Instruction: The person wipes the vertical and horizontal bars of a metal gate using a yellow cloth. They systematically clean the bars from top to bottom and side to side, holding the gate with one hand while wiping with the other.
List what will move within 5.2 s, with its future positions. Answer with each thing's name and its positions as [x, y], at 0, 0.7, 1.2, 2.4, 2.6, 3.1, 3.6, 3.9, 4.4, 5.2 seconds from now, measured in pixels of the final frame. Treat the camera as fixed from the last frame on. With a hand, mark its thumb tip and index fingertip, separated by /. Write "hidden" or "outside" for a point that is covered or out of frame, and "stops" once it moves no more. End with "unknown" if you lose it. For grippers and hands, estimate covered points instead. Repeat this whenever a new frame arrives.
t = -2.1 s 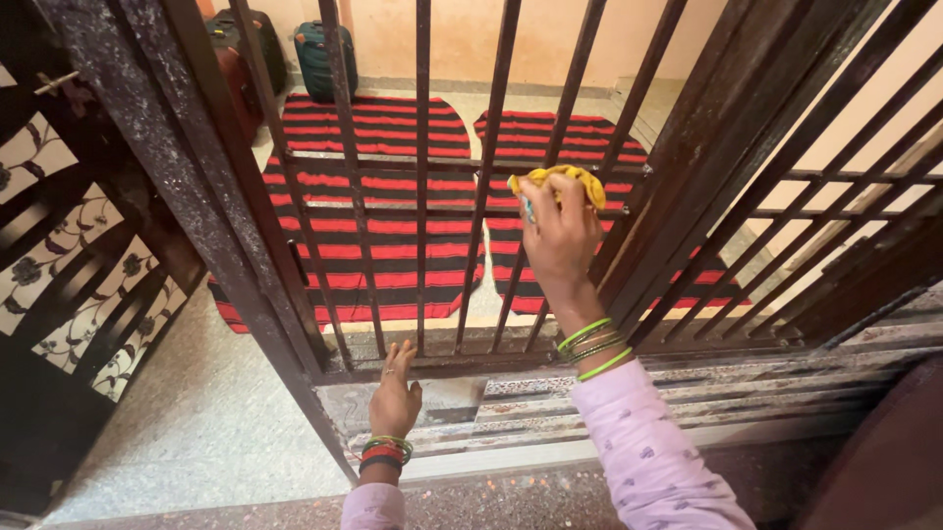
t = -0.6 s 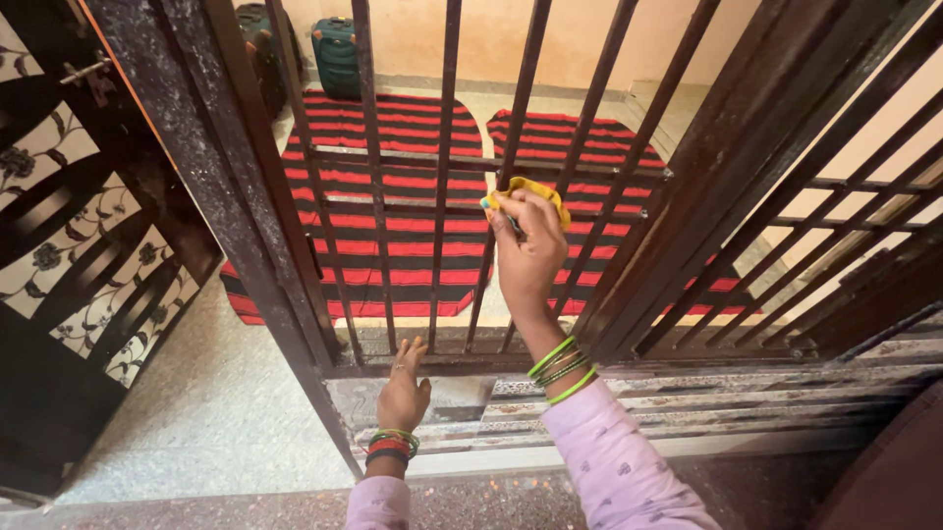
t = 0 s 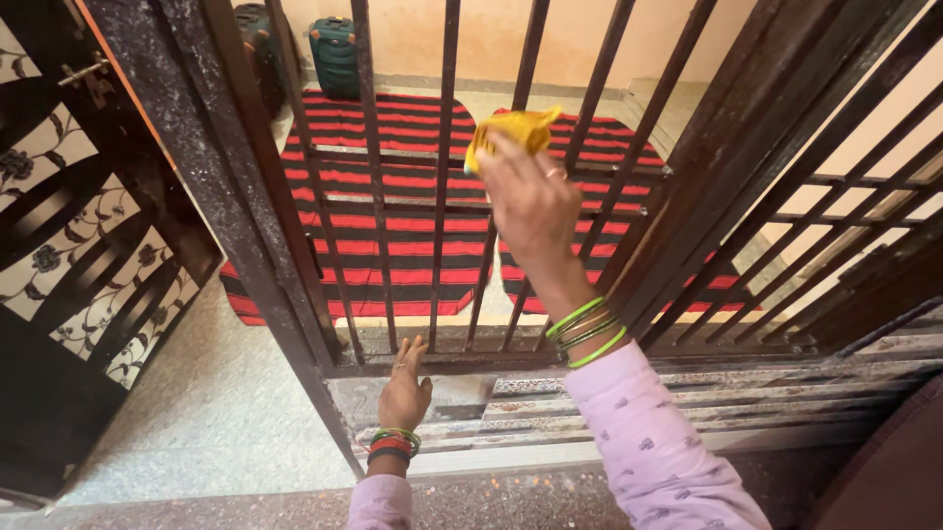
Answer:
yellow cloth: [511, 134] [485, 192] [488, 153] [435, 188] [425, 185] [391, 199] [364, 157] [368, 134] [388, 247] [390, 284]
left hand: [426, 382]/[424, 343] [426, 380]/[425, 342] [425, 382]/[424, 343] [418, 387]/[423, 346] [419, 386]/[423, 347] [417, 386]/[424, 344] [417, 386]/[423, 346] [418, 385]/[422, 345] [416, 388]/[422, 347] [355, 335]/[352, 317]
right hand: [484, 166]/[483, 153] [456, 208]/[458, 202] [451, 175]/[460, 162] [409, 212]/[413, 199] [397, 203]/[405, 193] [346, 220]/[344, 206] [334, 191]/[318, 173] [327, 157]/[326, 148] [371, 275]/[363, 267] [388, 304]/[381, 296]

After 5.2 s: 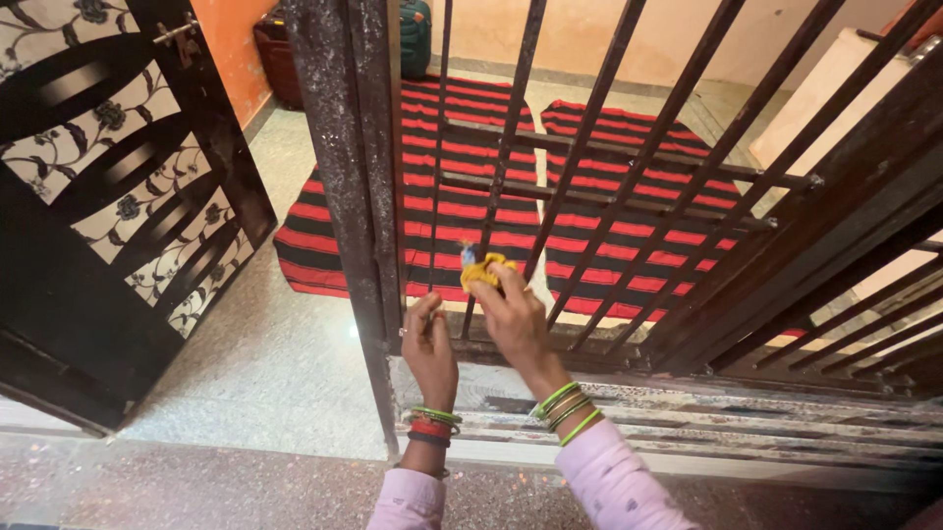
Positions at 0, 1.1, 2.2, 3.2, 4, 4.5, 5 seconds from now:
yellow cloth: [483, 269] [467, 330] [475, 315] [492, 246] [466, 316] [483, 240] [477, 271]
left hand: [438, 316]/[438, 298] [453, 336]/[454, 311] [463, 318]/[461, 298] [471, 238]/[474, 215] [447, 321]/[446, 313] [465, 240]/[464, 224] [460, 275]/[460, 255]
right hand: [478, 290]/[473, 281] [498, 328]/[496, 324] stops

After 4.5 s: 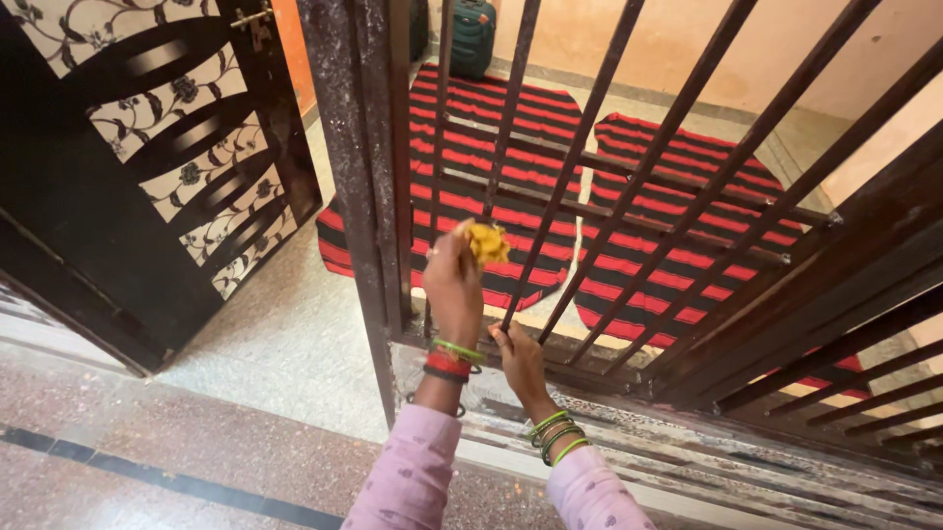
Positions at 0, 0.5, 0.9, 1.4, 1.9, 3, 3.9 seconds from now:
yellow cloth: [485, 243] [481, 273] [462, 327] [496, 244] [492, 289] [459, 324] [439, 207]
left hand: [467, 240]/[468, 225] [465, 274]/[466, 255] [455, 329]/[450, 316] [471, 240]/[478, 232] [480, 273]/[483, 266] [441, 335]/[440, 328] [425, 208]/[418, 182]

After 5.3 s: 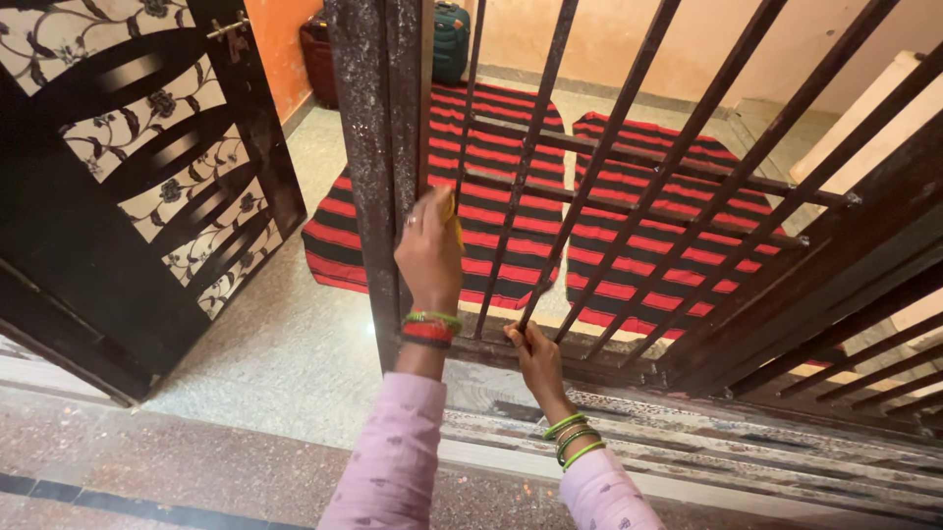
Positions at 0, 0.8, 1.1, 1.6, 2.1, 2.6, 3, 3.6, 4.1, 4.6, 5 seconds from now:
yellow cloth: [451, 218] [441, 327] [441, 278] [465, 213] [435, 337] [454, 214] [462, 244] [439, 308] [469, 183] [438, 323] [456, 233]
left hand: [450, 202]/[447, 185] [438, 330]/[439, 315] [444, 284]/[436, 264] [459, 218]/[462, 192] [440, 338]/[438, 331] [448, 211]/[453, 188] [459, 248]/[452, 214] [435, 310]/[443, 302] [464, 199]/[453, 154] [439, 326]/[438, 310] [448, 237]/[451, 210]

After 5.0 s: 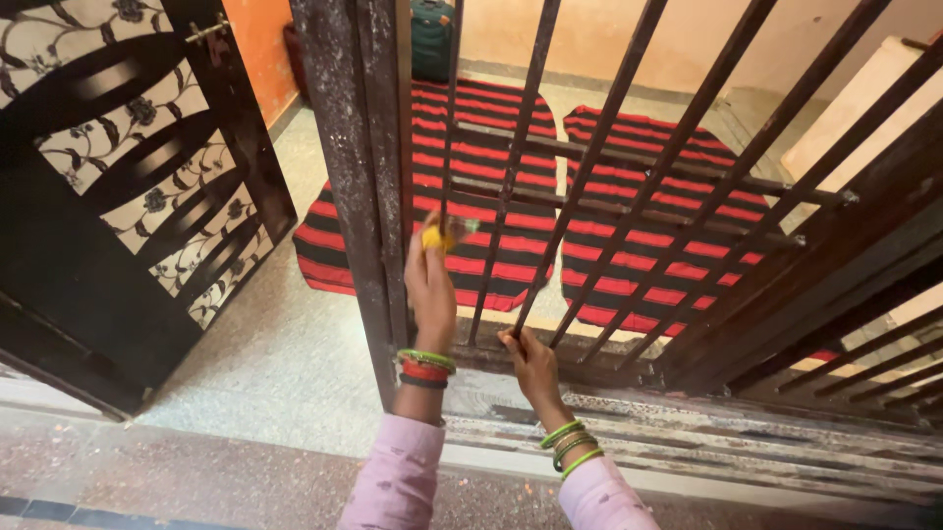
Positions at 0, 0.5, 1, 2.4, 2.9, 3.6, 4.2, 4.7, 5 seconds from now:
yellow cloth: [441, 236] [441, 271] [425, 324] hidden hidden hidden hidden [436, 155] [437, 215]
left hand: [432, 240]/[435, 212] [433, 272]/[443, 251] [425, 322]/[428, 316] [426, 340]/[429, 323] [422, 352]/[420, 335] [408, 209]/[429, 168] [413, 353]/[418, 328] [394, 160]/[423, 119] [407, 230]/[442, 206]

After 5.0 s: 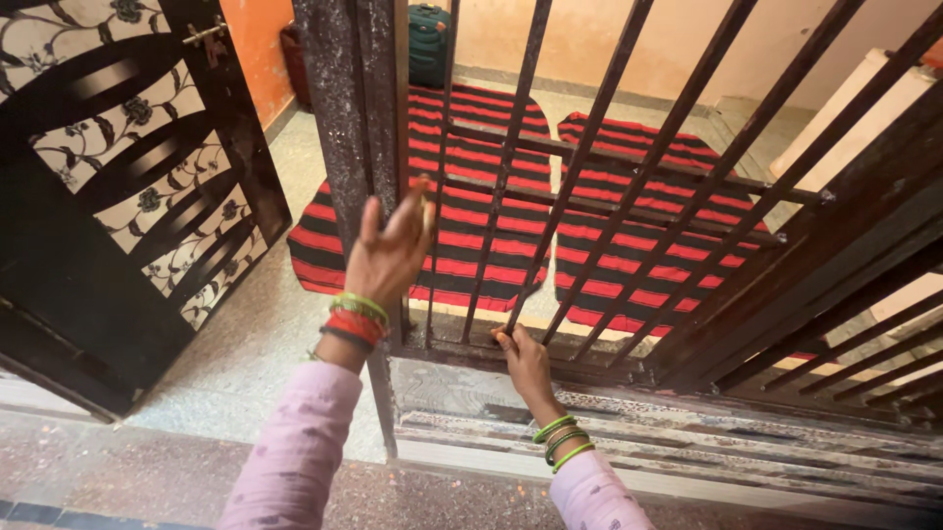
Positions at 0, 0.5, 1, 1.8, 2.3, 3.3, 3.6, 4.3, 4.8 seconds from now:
yellow cloth: [427, 215] hidden hidden hidden [389, 185] [359, 215] [373, 314] [367, 269] [382, 321]
left hand: [398, 229]/[432, 206] [404, 348]/[403, 342] [393, 164]/[415, 130] [397, 333]/[410, 314] [379, 205]/[370, 186] [355, 227]/[339, 198] [375, 326]/[361, 307] [374, 276]/[358, 262] [391, 334]/[380, 322]

